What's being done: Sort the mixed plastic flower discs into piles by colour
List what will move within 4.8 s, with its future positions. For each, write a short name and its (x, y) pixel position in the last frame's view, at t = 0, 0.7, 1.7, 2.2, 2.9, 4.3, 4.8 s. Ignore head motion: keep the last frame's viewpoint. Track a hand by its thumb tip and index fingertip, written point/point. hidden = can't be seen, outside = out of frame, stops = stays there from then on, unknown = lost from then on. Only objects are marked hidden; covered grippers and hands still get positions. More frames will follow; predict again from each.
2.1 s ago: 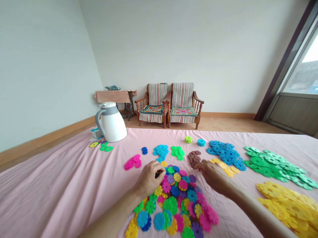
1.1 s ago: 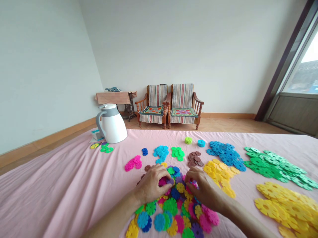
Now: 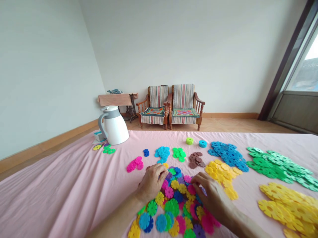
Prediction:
purple flower disc: hidden hidden (153, 159) (148, 158) hidden hidden (144, 166)
left hand: (168, 171)/(167, 179) (169, 174)/(168, 181) (151, 157)/(152, 159) (145, 156)/(146, 158) (161, 165)/(162, 167) (160, 166)/(161, 168) (143, 165)/(144, 165)
right hand: (194, 183)/(193, 190) (194, 184)/(193, 191) (194, 184)/(192, 190) (194, 183)/(192, 189) (193, 184)/(189, 185) (188, 189)/(184, 187) (190, 189)/(186, 190)

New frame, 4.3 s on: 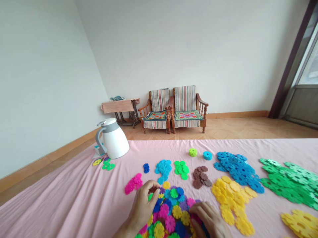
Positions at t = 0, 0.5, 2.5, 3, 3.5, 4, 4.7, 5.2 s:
purple flower disc: hidden (143, 188) (132, 203) stops
pink flower disc: hidden hidden (145, 225) (145, 225) (145, 225) (145, 226) (132, 181) hidden
left hand: (160, 189)/(161, 191) (142, 187)/(144, 186) unknown
right hand: (193, 218)/(188, 216) (194, 220)/(191, 221) (195, 215)/(189, 207) (193, 221)/(186, 216) (206, 218)/(202, 215) (204, 221)/(200, 218) (203, 222)/(200, 221) (203, 221)/(200, 222)

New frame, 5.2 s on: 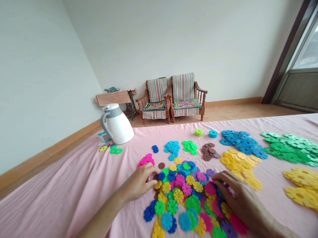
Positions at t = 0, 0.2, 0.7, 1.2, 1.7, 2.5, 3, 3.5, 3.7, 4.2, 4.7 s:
brown flower disc: hidden hidden (173, 187) (191, 174) (212, 153) hidden hidden hidden hidden hidden hidden
purple flower disc: (211, 173) (211, 173) (211, 173) (211, 173) (211, 173) (191, 163) (148, 178) stops
purple flower disc: hidden hidden hidden hidden hidden hidden hidden hidden (196, 172) (192, 164) (148, 176)
brown flower disc: (161, 165) (161, 165) (161, 165) (161, 165) (161, 165) (161, 165) (161, 165) (161, 165) (161, 165) (161, 165) (168, 161)
left hand: (155, 183)/(162, 177) (159, 182)/(164, 181) (170, 183)/(171, 188) (161, 173)/(163, 173) (133, 155)/(133, 153) (133, 155)/(133, 154) stops
right hand: (216, 183)/(212, 185) (216, 183)/(212, 185) (202, 191)/(197, 190) (195, 173)/(194, 178) (212, 155)/(213, 159) (195, 164)/(193, 165) (163, 166)/(158, 166) (204, 172)/(203, 170) (200, 176)/(199, 170) (195, 166)/(196, 167) (160, 169)/(156, 168)

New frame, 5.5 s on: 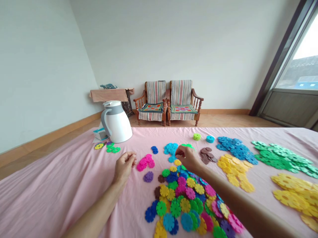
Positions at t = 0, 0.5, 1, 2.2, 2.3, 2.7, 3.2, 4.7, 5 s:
brown flower disc: (177, 156) (204, 151) hidden hidden hidden hidden hidden hidden hidden
dark blue flower disc: hidden hidden hidden (191, 166) (190, 166) (191, 168) (163, 152) hidden hidden
dark blue flower disc: hidden hidden hidden hidden hidden hidden hidden (180, 167) (162, 150)
left hand: (136, 156)/(136, 155) (137, 156)/(136, 155) (137, 156)/(137, 156) (137, 156)/(137, 156) (137, 156)/(137, 156) (153, 164)/(154, 162) (163, 156)/(164, 156) (180, 167)/(180, 171) (160, 148)/(159, 153)
right hand: (179, 157)/(176, 157) (205, 151)/(201, 149) (165, 180)/(158, 177) (193, 167)/(189, 164) (193, 168)/(188, 165) (195, 169)/(191, 168) (204, 173)/(200, 169) (211, 175)/(211, 180) (210, 175)/(210, 180)

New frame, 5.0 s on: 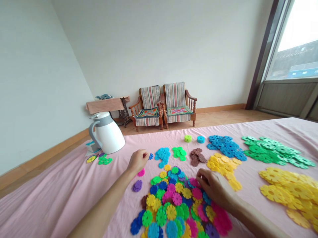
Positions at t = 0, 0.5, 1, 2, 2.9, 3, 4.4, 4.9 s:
left hand: (150, 155)/(148, 161) (152, 168)/(153, 170) (151, 194)/(156, 189) (153, 191)/(160, 185) (138, 183)/(142, 183) (147, 186)/(152, 185) (164, 164)/(167, 165) (174, 173)/(174, 174)

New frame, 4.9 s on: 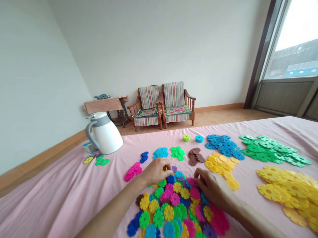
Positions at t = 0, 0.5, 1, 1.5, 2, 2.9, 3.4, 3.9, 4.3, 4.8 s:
purple flower disc: (174, 169) (175, 171) (133, 180) hidden hidden hidden hidden hidden hidden hidden
green flower disc: hidden hidden (153, 180) (153, 180) (153, 180) (153, 180) (152, 181) (177, 152) hidden hidden
left hand: (172, 173)/(172, 175) (172, 171)/(175, 169) (135, 185)/(138, 186) (147, 185)/(157, 178) (151, 182)/(154, 182) (167, 162)/(168, 162) (151, 183)/(152, 181) (174, 155)/(176, 152) (158, 162)/(159, 162) (131, 169)/(132, 168)

